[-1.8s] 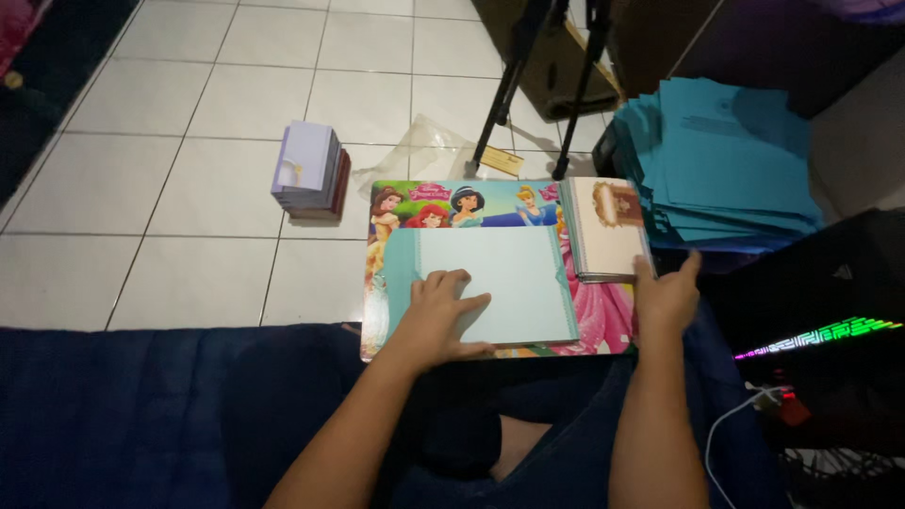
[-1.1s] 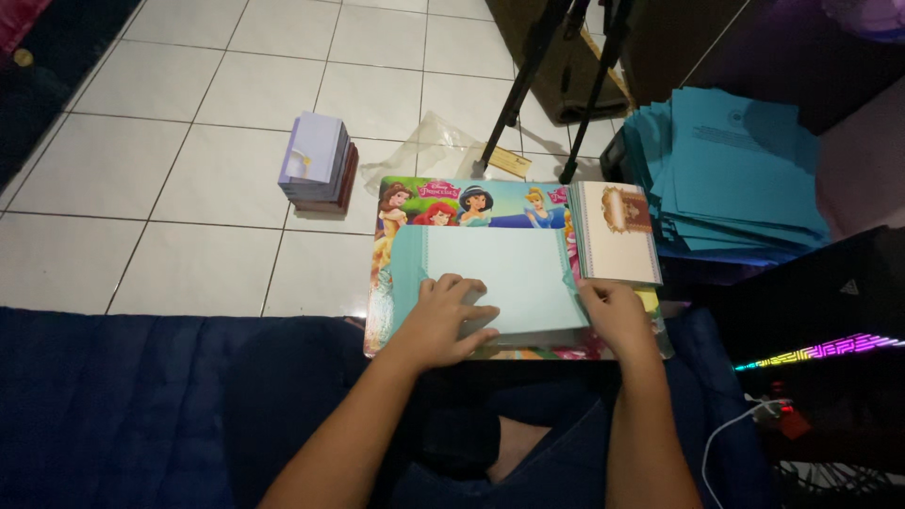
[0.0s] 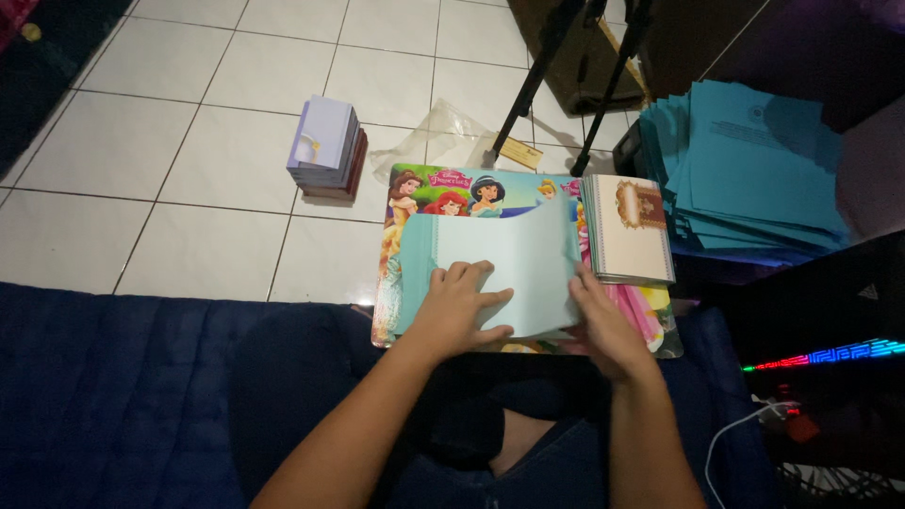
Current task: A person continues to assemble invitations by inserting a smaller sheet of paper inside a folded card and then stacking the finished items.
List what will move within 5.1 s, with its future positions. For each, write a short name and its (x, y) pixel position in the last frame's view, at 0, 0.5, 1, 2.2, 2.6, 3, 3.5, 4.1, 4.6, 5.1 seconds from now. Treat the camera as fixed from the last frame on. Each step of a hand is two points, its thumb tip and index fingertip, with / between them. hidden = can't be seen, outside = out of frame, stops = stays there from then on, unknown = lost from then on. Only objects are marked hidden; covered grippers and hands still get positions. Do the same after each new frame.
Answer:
teal and cream invitation card: (495, 274) (488, 272) (474, 273) (468, 273) stops
left hand: (507, 331)/(510, 296) (507, 333)/(510, 297) (467, 258)/(451, 287) (460, 279)/(436, 277) (489, 277)/(488, 260) (503, 291)/(509, 275) (501, 291)/(505, 257) (499, 284)/(504, 258) (481, 288)/(499, 253) (482, 279)/(493, 245)
right hand: (561, 284)/(559, 260) (587, 278)/(514, 282) (487, 342)/(494, 308) (488, 387)/(459, 329) (489, 396)/(470, 340) (512, 346)/(514, 315) (502, 277)/(509, 255) (506, 304)/(508, 278) (499, 330)/(515, 314) (515, 281)/(506, 291)

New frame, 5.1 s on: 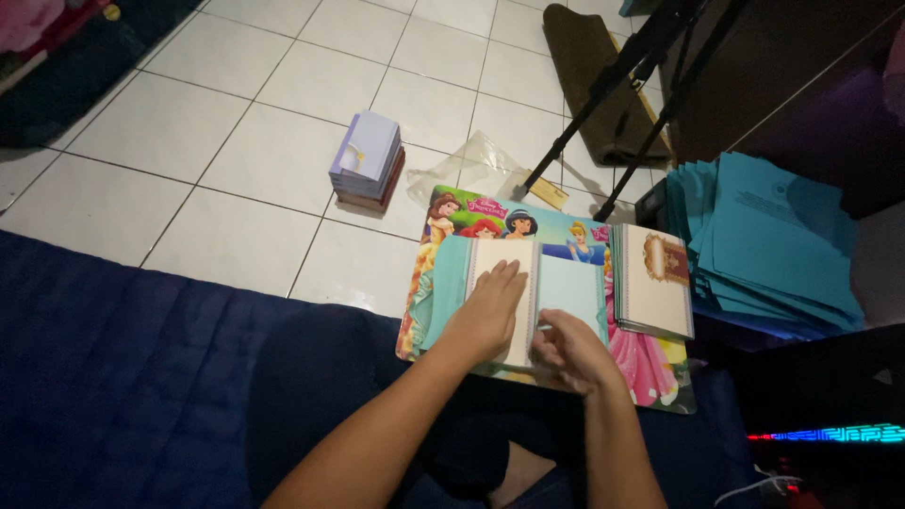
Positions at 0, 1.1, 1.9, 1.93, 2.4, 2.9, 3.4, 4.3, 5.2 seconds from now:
left hand: (511, 305)/(525, 274) (473, 283)/(459, 228) (528, 348)/(521, 292) (528, 348)/(521, 292) (529, 347)/(521, 293) (515, 306)/(519, 281) (510, 297)/(506, 267) (510, 307)/(507, 272) (515, 319)/(509, 279)
right hand: (541, 313)/(530, 320) (539, 324)/(548, 299) (549, 319)/(546, 299) (551, 319)/(546, 299) (555, 326)/(542, 306) (497, 373)/(508, 318) (516, 299)/(513, 272) (513, 357)/(507, 330) (521, 360)/(524, 333)

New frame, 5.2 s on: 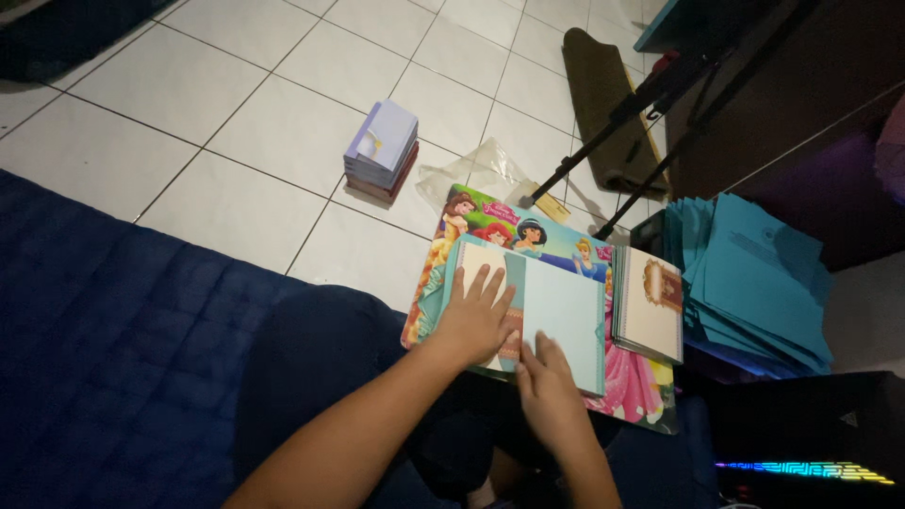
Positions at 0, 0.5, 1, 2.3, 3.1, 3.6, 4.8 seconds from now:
teal and cream invitation card: (488, 305) (489, 306) (489, 306) (544, 309) (648, 306) (657, 303) (657, 303)
teal and cream invitation card: (561, 314) (561, 314) (561, 314) (561, 314) (561, 314) (580, 307) (571, 299)
left hand: (515, 325)/(513, 286) (515, 320)/(512, 287) (512, 321)/(511, 287) (493, 264)/(498, 254) (526, 386)/(540, 338) (532, 358)/(532, 337) (529, 366)/(535, 327)
right hand: (518, 366)/(522, 341) (521, 281)/(524, 262) (523, 309)/(520, 280) (598, 344)/(592, 344) (659, 347)/(692, 354) (623, 324)/(608, 329) (568, 345)/(554, 317)

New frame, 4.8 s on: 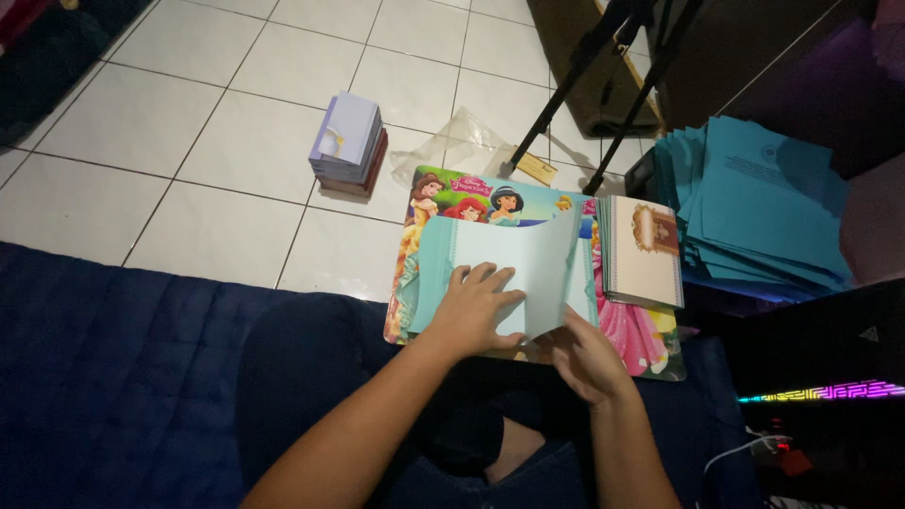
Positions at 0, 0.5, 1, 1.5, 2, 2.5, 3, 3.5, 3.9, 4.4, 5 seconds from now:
teal and cream invitation card: (506, 274) (496, 279) (490, 278) (490, 278) (485, 279) (479, 280) (472, 281) (473, 283) (473, 288) (469, 285) (480, 203)
left hand: (519, 339)/(521, 298) (487, 254)/(488, 277) (477, 272)/(460, 275) (476, 266)/(457, 246) (515, 299)/(520, 285) (516, 302)/(517, 268) (516, 301)/(513, 263) (513, 297)/(514, 263) (505, 295)/(513, 264) (499, 297)/(516, 264) (415, 239)/(420, 232)
right hand: (551, 312)/(536, 285) (496, 355)/(509, 306) (487, 378)/(473, 329) (490, 378)/(472, 330) (526, 357)/(528, 321) (518, 305)/(519, 280) (521, 272)/(524, 250) (523, 259)/(524, 239) (527, 374)/(523, 333) (517, 291)/(531, 292) (540, 290)/(596, 246)

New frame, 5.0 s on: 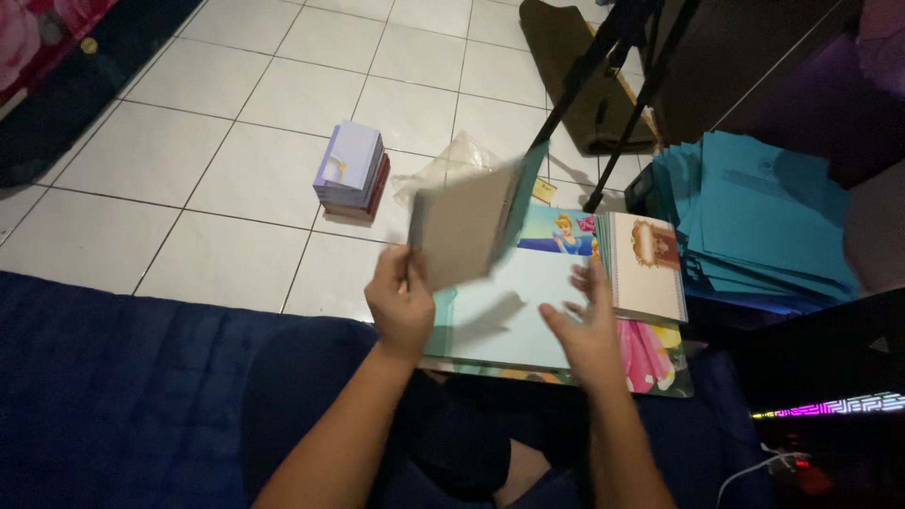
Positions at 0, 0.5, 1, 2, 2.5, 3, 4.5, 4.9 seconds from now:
teal and cream invitation card: (470, 223) (484, 300) (477, 303) (467, 309) (473, 307) (471, 310) (505, 309) (615, 247)
left hand: (415, 259)/(419, 252) (499, 309)/(497, 270) (521, 342)/(508, 292) (505, 309)/(507, 283) (499, 305)/(494, 272) (494, 306)/(494, 273) (459, 268)/(458, 271) (475, 278)/(473, 264)
right hand: (539, 306)/(594, 261) (511, 323)/(530, 294) (537, 306)/(533, 292) (493, 349)/(499, 314) (500, 278)/(500, 254) (514, 345)/(515, 317) (562, 327)/(566, 338) (647, 296)/(652, 308)

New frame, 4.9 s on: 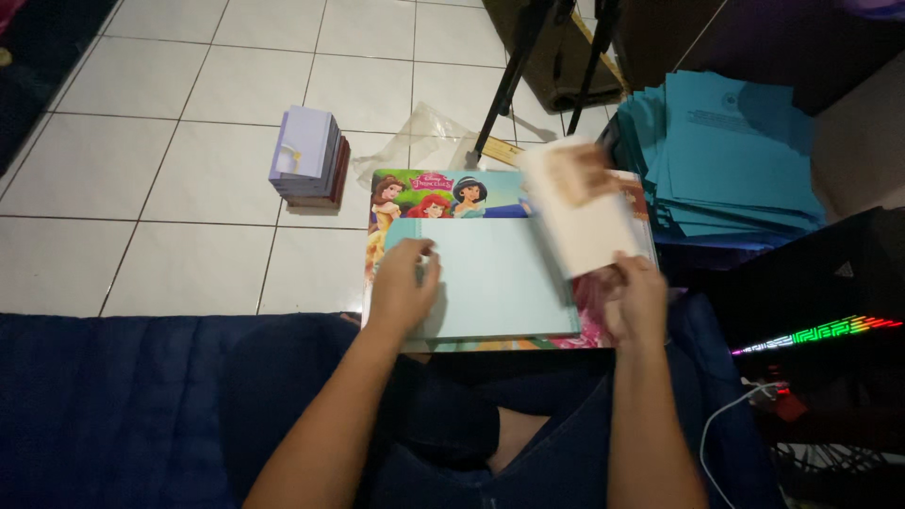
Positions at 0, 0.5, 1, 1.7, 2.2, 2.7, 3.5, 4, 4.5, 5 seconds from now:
teal and cream invitation card: (580, 206) (619, 219) stops
teal and cream invitation card: (484, 277) (484, 277) (477, 278) (447, 278) (432, 286) (430, 280) (438, 283) (427, 289) (430, 286) (408, 294)
left hand: (436, 258)/(433, 244) (492, 345)/(495, 300) (496, 325)/(492, 301) (497, 331)/(494, 293) (460, 276)/(461, 286) (445, 272)/(429, 262) (483, 296)/(497, 277) (486, 294)/(487, 258) (485, 291)/(487, 256) (477, 286)/(479, 253)
right hand: (616, 252)/(621, 263) (664, 251)/(638, 266) (591, 263)/(574, 267) (521, 302)/(511, 275) (472, 354)/(479, 312) (477, 357)/(459, 318) (499, 345)/(500, 305) (494, 272)/(491, 246) (490, 239)/(490, 214) (503, 319)/(496, 283)

